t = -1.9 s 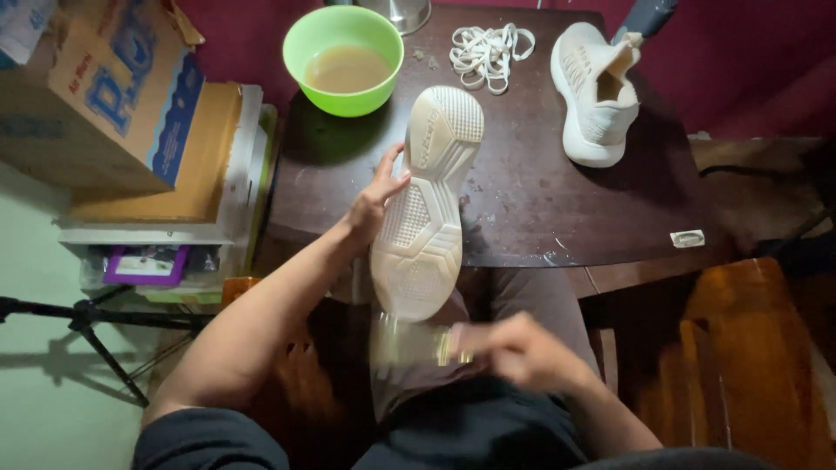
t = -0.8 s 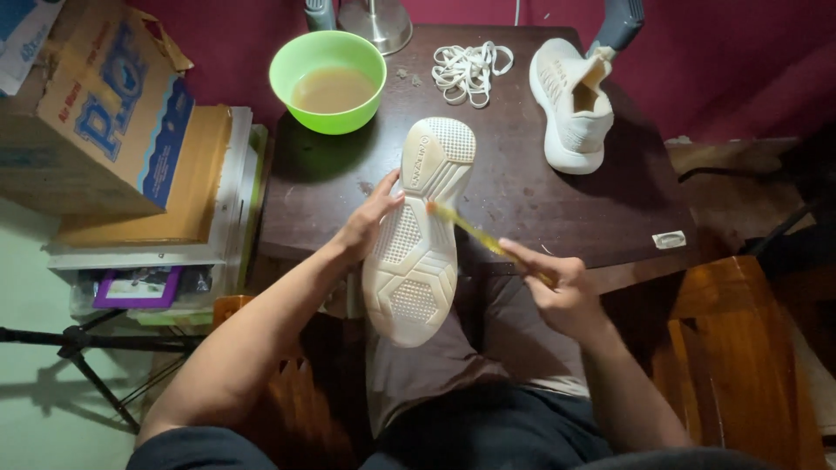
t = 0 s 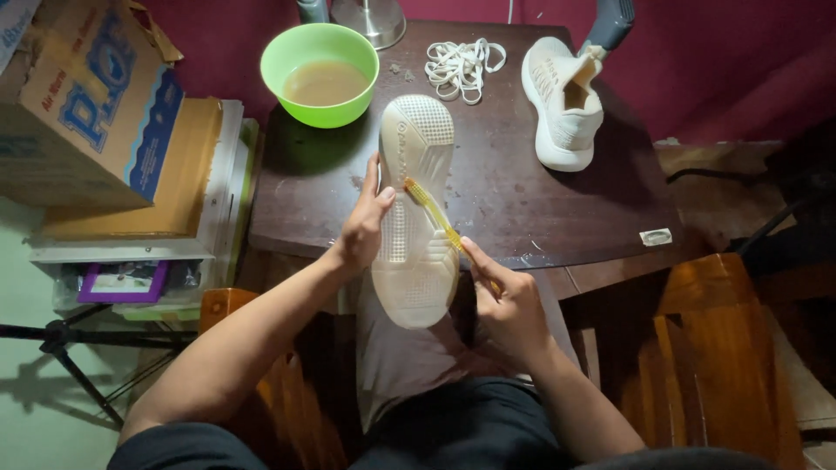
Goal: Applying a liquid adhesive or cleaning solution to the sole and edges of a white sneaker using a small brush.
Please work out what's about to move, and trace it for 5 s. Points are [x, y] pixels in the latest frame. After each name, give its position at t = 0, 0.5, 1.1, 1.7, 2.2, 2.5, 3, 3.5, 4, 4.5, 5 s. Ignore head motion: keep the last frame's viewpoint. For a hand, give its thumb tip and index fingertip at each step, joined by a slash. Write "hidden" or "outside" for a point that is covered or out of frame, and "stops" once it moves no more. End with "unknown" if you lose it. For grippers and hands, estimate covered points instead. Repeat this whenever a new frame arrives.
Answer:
white knit sneaker: [415, 213] [407, 200] [407, 204] [414, 211] [416, 223] [421, 231] [424, 236] [421, 242] [423, 244] [428, 243] [411, 188]
yellow toothbrush with orange tip: [449, 232] [461, 248] [475, 261] [475, 254] [467, 230] [468, 233] [512, 191] [473, 251] [516, 210] [510, 224] [545, 221]
left hand: [400, 188]/[383, 143] [388, 184]/[367, 140] [380, 178]/[365, 137] [392, 191]/[383, 144] [400, 188]/[397, 145] [405, 195]/[402, 152] [407, 200]/[405, 160] [410, 208]/[413, 178] [409, 208]/[407, 179] [425, 234]/[407, 168] [385, 238]/[378, 132]
right hand: [479, 280]/[462, 244] [492, 294]/[474, 257] [505, 308]/[487, 274] [514, 301]/[495, 264] [515, 259]/[495, 226] [518, 257]/[494, 225] [536, 240]/[520, 208] [516, 269]/[498, 240] [528, 252]/[523, 226] [528, 257]/[520, 232] [550, 263]/[562, 232]

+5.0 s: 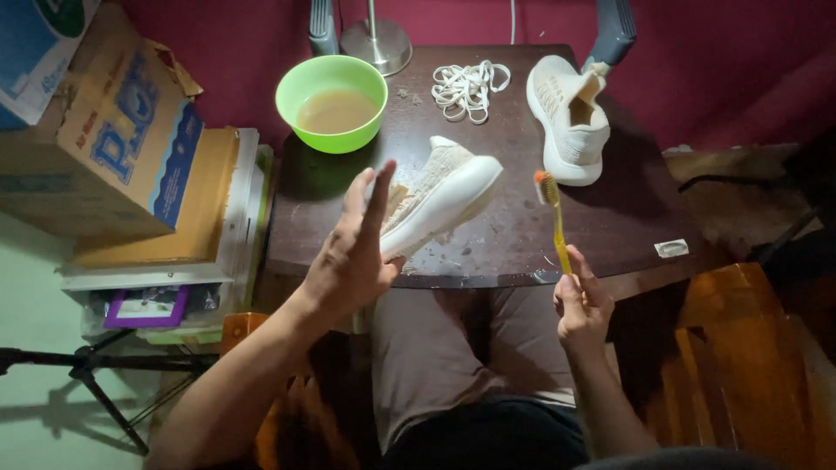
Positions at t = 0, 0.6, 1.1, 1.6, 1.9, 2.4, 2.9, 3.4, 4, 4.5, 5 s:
white knit sneaker: [425, 209] [434, 234] [469, 232] [482, 206] [458, 183] [450, 168] [457, 175] [460, 188] [464, 195] [444, 194] [451, 197]
yellow toothbrush with orange tip: [559, 236] [570, 205] [638, 202] [649, 196] [523, 235] [479, 242] [506, 238] [531, 235] [504, 258] [491, 257] [482, 247]
left hand: [400, 258]/[392, 157] [407, 274]/[453, 235] [418, 239]/[414, 177] [396, 241]/[401, 215] [408, 232]/[409, 213] [411, 230]/[406, 216] [416, 235]/[410, 218] [418, 245]/[419, 231] [425, 256]/[419, 237] [418, 244]/[416, 247] [424, 248]/[421, 249]
right hand: [566, 278]/[576, 247] [506, 281]/[550, 245] [538, 252]/[584, 243] [555, 241]/[590, 238] [527, 289]/[536, 289] [502, 285]/[493, 254] [539, 266]/[536, 236] [551, 277]/[546, 249] [531, 288]/[522, 257] [538, 283]/[516, 246] [519, 284]/[501, 252]

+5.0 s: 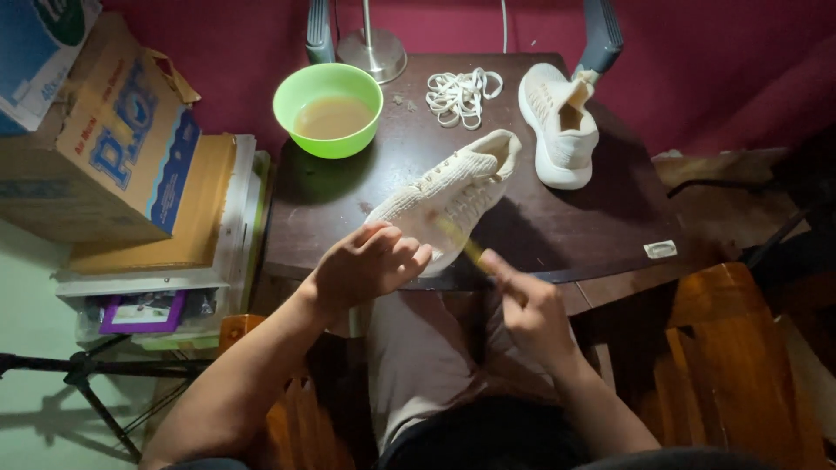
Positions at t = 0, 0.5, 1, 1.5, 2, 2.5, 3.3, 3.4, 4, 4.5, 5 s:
white knit sneaker: [441, 202] [446, 210] [454, 214] stops
yellow toothbrush with orange tip: [473, 251] [486, 230] [488, 233] [495, 236] [473, 239] [447, 261] [475, 216] [437, 264] [475, 246] [460, 288] [465, 298]
left hand: [416, 252]/[413, 253] [421, 261]/[420, 259] [423, 267]/[422, 265] [422, 265]/[430, 261] [418, 267]/[430, 267] [407, 259]/[420, 272] [399, 261]/[427, 284] [403, 261]/[426, 284] [403, 260]/[428, 276] [414, 266]/[427, 276] [411, 265]/[433, 271]
right hand: [509, 287]/[491, 255] [507, 270]/[494, 237] [505, 284]/[488, 257] [506, 287]/[482, 254] [488, 286]/[473, 252] [494, 289]/[463, 251] [502, 247]/[474, 213] [502, 250]/[474, 211] [490, 295]/[477, 264] [500, 311]/[474, 292] [501, 329]/[487, 290]

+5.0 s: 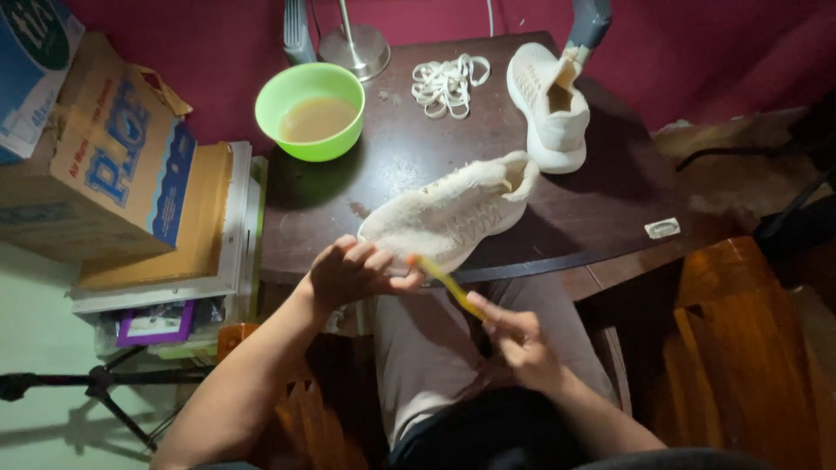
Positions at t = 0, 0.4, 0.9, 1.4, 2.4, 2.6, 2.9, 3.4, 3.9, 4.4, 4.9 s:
white knit sneaker: [445, 213] [437, 200] [428, 197] [433, 200] [426, 196] [425, 205] [402, 199] [431, 166] [433, 180] [403, 198] [418, 192]
yellow toothbrush with orange tip: [458, 294] [462, 285] [452, 252] [440, 248] [562, 122] [506, 114] [489, 133] [529, 191] [518, 206] [534, 260] [456, 252]
left hand: [400, 265]/[422, 270] [402, 261]/[409, 260] [399, 261]/[407, 263] [396, 259]/[411, 264] [390, 252]/[395, 258] [375, 242]/[375, 250] [330, 209]/[349, 219] [432, 280]/[450, 258] [432, 283]/[439, 276] [404, 295]/[405, 223] [416, 308]/[386, 209]
right hand: [498, 323]/[480, 285] [498, 306]/[481, 275] [496, 276]/[470, 240] [488, 282]/[459, 234] [526, 166]/[536, 186] [477, 174]/[498, 168] [462, 204]/[486, 189] [468, 216]/[486, 221] [447, 238]/[466, 245] [508, 288]/[496, 295] [481, 297]/[474, 261]

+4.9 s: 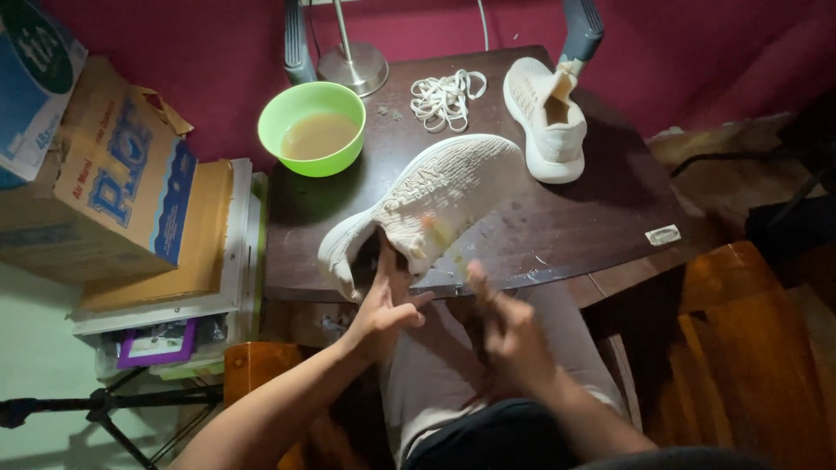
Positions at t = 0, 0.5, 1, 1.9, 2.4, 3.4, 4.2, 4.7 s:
yellow toothbrush with orange tip: [460, 264] [455, 262] [464, 241] [504, 221] [463, 239] [451, 263] [453, 267] [441, 283]
left hand: [421, 321]/[389, 223] [428, 323]/[393, 228] [427, 321]/[390, 232] [423, 316]/[398, 241] [408, 306]/[378, 214] [382, 243]/[363, 212] [386, 248]/[387, 211] [386, 256]/[378, 216]
right hand: [485, 309]/[478, 273] [487, 287]/[474, 258] [500, 269]/[492, 257] [506, 267]/[494, 248] [492, 274]/[478, 270] [492, 273]/[480, 279] [472, 299]/[473, 306] [463, 319]/[451, 288]

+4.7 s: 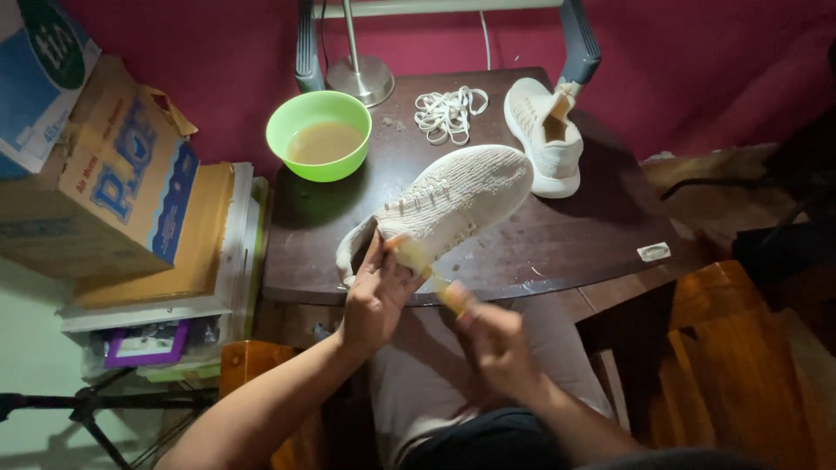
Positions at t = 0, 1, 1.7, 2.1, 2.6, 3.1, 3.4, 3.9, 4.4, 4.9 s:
white knit sneaker: [438, 209] [441, 212] [440, 212] [436, 211] [379, 189] [381, 201] [378, 204] [376, 205] [383, 218] [380, 218]
yellow toothbrush with orange tip: [441, 286] [436, 287] [428, 298] [439, 282] [446, 290] [446, 295] [476, 306] [454, 294] [446, 301] [495, 285]
left hand: [389, 258]/[382, 219] [383, 254]/[400, 229] [383, 257]/[399, 241] [383, 254]/[397, 221] [405, 264]/[386, 226] [416, 277]/[400, 266] [409, 275]/[398, 274] [413, 278]/[403, 268] [408, 277]/[406, 278] [413, 286]/[404, 283]
right hand: [462, 322]/[451, 291] [454, 331]/[447, 299] [455, 334]/[449, 300] [458, 333]/[448, 297] [473, 331]/[460, 294] [477, 342]/[463, 308] [505, 343]/[489, 312] [486, 341]/[475, 304] [475, 351]/[466, 315] [523, 327]/[505, 299]

